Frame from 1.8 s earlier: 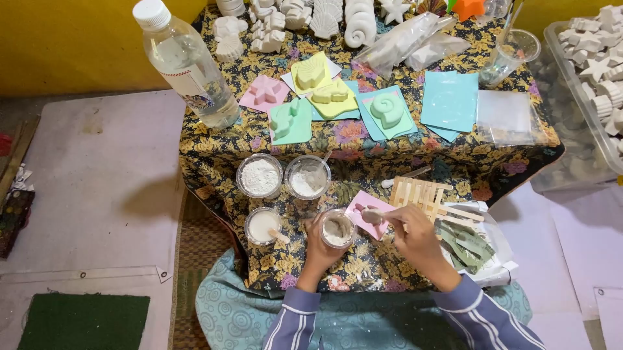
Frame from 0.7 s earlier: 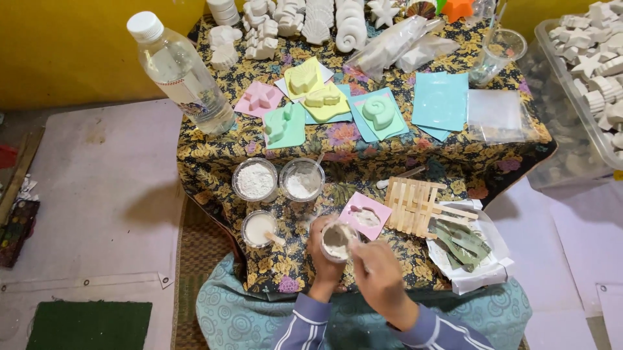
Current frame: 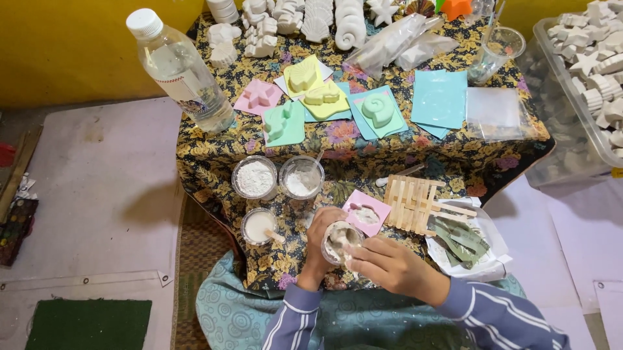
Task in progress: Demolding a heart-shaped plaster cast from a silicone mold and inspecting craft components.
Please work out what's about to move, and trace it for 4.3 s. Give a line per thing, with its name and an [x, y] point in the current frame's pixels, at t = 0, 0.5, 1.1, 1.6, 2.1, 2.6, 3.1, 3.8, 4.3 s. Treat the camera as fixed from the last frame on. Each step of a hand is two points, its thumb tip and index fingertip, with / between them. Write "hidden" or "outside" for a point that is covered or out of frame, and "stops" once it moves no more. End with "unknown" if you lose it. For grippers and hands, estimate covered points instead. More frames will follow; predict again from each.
clear cup of plaster paste: [341, 242] [357, 227] [354, 222] [328, 226] [329, 232] [328, 232] [328, 234] [339, 246] [340, 250]
small spoon: [346, 246] [364, 231] [376, 221] [385, 205] [373, 213] [368, 218] [381, 220] [347, 249] [345, 257]
left hand: [353, 229]/[346, 217] [354, 220]/[355, 208] [342, 244]/[347, 208] [338, 242]/[332, 210] [341, 250]/[338, 221] [341, 248]/[337, 220] [339, 251]/[337, 220] [355, 243]/[342, 223] [354, 243]/[343, 226]
right hand: [358, 268]/[353, 260] [371, 235]/[369, 237] [386, 212]/[383, 215] [408, 195]/[407, 196] [384, 216]/[378, 219] [380, 214]/[373, 217] [392, 215]/[387, 218] [365, 262]/[356, 258] [359, 274]/[360, 273]

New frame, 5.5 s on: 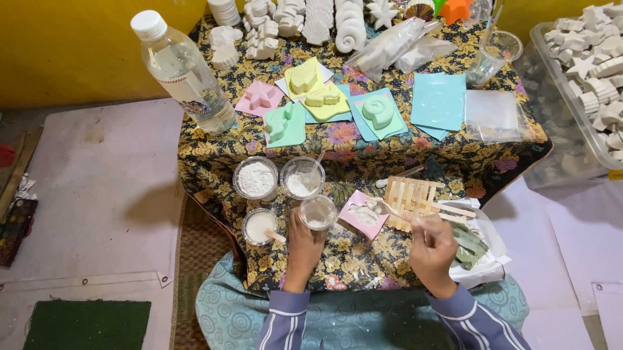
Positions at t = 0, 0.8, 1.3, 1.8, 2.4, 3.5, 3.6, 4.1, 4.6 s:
clear cup of plaster paste: [317, 213] [308, 215] [313, 219] [319, 222] [301, 215] stops
small spoon: [391, 211] [378, 217] [383, 218] [334, 219] [305, 213] stops
left hand: [325, 227]/[304, 208] [320, 230]/[299, 208] [321, 236]/[298, 215] [322, 243]/[304, 217] [312, 237]/[287, 222] [339, 221]/[340, 211] [337, 223]/[336, 212] [341, 226]/[338, 220] [342, 227]/[344, 217]
right hand: [417, 221]/[418, 225] [398, 231]/[398, 227] [395, 226]/[397, 222] [349, 222]/[351, 220] [380, 219]/[388, 197] [375, 220]/[371, 225] [375, 223]/[373, 229] [376, 227]/[372, 227] [375, 233]/[371, 220]

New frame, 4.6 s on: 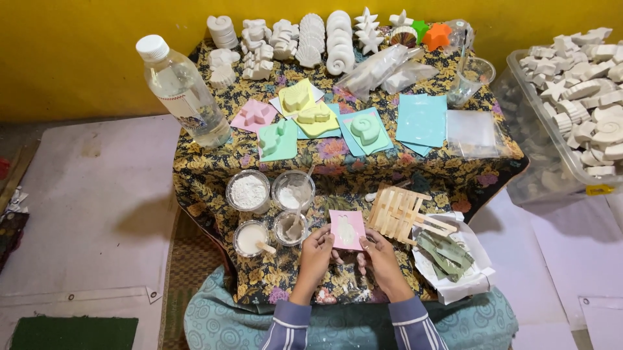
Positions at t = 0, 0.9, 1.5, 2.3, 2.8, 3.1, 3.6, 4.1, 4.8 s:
pink silicone mold with plaster: [347, 229] [341, 230] [346, 230] [345, 229] [346, 231] [345, 232] [347, 230] [359, 243] [350, 233]
left hand: [331, 235]/[333, 226] [334, 251]/[324, 240] [329, 236]/[328, 223] [327, 237]/[323, 226] [321, 234]/[325, 227] [319, 234]/[325, 228] [319, 231]/[327, 226] [335, 238]/[354, 230] [327, 235]/[341, 226]
right hand: [362, 241]/[359, 229] [362, 229]/[362, 220] [365, 234]/[362, 231] [366, 236]/[366, 227] [363, 235]/[364, 225] [365, 232]/[363, 224] [368, 230]/[362, 222] [387, 240]/[381, 239] [442, 220]/[456, 217]

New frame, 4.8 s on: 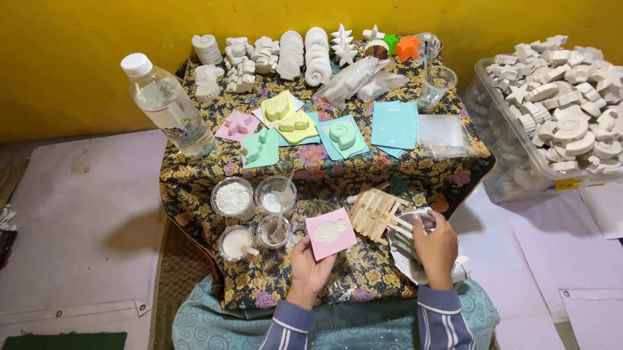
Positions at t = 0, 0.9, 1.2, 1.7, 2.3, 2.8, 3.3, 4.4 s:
pink silicone mold with plaster: [330, 233] [322, 228] [325, 224] [332, 225] [333, 219] stops
popsicle-stick fan: [377, 215] [438, 213] [435, 231] [411, 218] [393, 196] [381, 212] [392, 207] [404, 245]
left hand: [310, 238]/[323, 228] [300, 234]/[316, 222] [305, 230]/[320, 218] [311, 228]/[326, 219] [314, 222]/[327, 215] stops
right hand: [417, 218]/[430, 215] [481, 218]/[469, 209] [490, 212]/[477, 214] [466, 191]/[455, 194] [446, 182]/[434, 188] [428, 206]/[424, 202] [438, 204]/[430, 201] [445, 215]/[437, 219]

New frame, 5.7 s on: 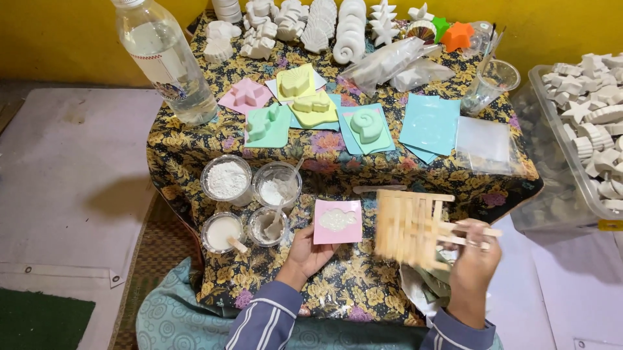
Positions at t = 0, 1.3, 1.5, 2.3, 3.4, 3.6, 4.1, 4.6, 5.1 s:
popsicle-stick fan: [413, 228] [418, 223] [408, 226] [410, 231] [430, 280] [398, 238] [410, 231] [414, 228] [414, 227]
right hand: [478, 224]/[462, 225] [481, 225]/[462, 221] [469, 225]/[454, 222] [462, 230]/[449, 228] [479, 238]/[468, 249] [473, 233]/[456, 234] [479, 232]/[466, 232] [477, 231]/[462, 230] [465, 231]/[451, 230]

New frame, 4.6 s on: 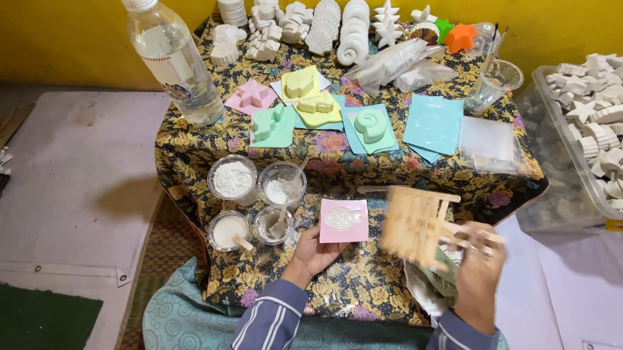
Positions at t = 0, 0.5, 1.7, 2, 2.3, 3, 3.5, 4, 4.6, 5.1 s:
popsicle-stick fan: [417, 227] [417, 226] [436, 262] [418, 253] [407, 225] [446, 285] [416, 246] [422, 229] [435, 277] [417, 257]
right hand: [479, 230]/[465, 230] [468, 230]/[454, 229] [491, 236]/[480, 237] [474, 236]/[459, 234] [467, 231]/[451, 231] [504, 239]/[489, 256] [501, 244]/[479, 246] [481, 232]/[466, 232] [488, 238]/[491, 248] [479, 238]/[470, 242]

